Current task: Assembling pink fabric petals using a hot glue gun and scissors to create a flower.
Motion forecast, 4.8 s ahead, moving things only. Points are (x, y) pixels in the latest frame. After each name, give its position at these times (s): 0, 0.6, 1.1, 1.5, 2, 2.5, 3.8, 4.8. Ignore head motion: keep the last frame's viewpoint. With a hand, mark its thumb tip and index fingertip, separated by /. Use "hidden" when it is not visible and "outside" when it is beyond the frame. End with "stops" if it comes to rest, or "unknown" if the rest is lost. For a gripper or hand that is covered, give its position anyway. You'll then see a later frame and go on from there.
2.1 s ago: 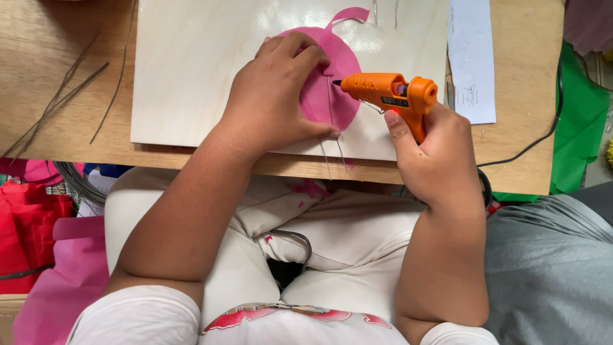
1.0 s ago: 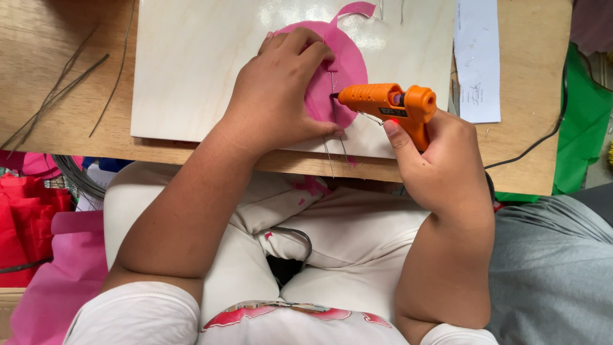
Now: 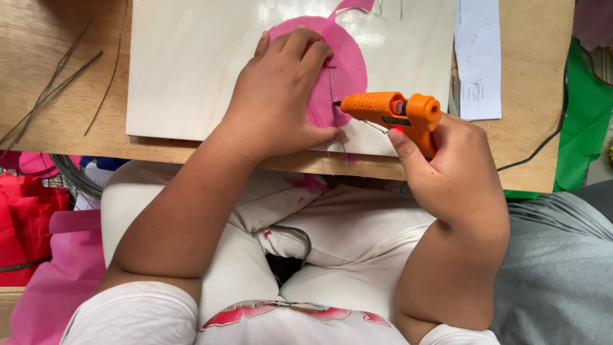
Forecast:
orange hot glue gun: (397, 111) (394, 112) (402, 114) (398, 118) (397, 119) (403, 119) (405, 125) (403, 136)
left hand: (343, 125)/(327, 64) (343, 128)/(329, 62) (343, 135)/(327, 62) (342, 134)/(328, 64) (338, 137)/(328, 63) (345, 141)/(327, 61) stops
right hand: (396, 130)/(428, 158) (394, 133)/(425, 158) (401, 135)/(434, 163) (400, 139)/(428, 162) (400, 140)/(421, 160) (406, 141)/(428, 162) (407, 148)/(429, 168) (406, 154)/(416, 156)

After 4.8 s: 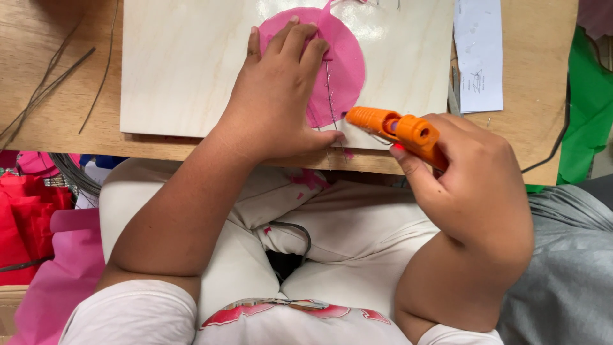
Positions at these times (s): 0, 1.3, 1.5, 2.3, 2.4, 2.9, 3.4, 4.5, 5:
orange hot glue gun: (400, 129) (513, 77) stops
narrow pink fabric strip: (329, 4) (329, 4) (329, 4) (354, 51) (348, 76) (331, 111) (327, 116) (332, 127) (334, 130)
left hand: (340, 139)/(323, 56) (340, 142)/(321, 54) (342, 139)/(322, 55) (343, 139)/(320, 22) (343, 137)/(319, 34) (337, 134)/(322, 47) (343, 133)/(324, 51) (346, 101)/(323, 49) (340, 117)/(325, 53)
right hand: (403, 148)/(413, 150) (533, 83)/(531, 104) (580, 70)/(579, 67) (335, 75)/(337, 70) (334, 89)/(336, 86) (332, 114)/(327, 108) (334, 116)/(324, 118) (362, 146)/(339, 142) (364, 149)/(334, 140)

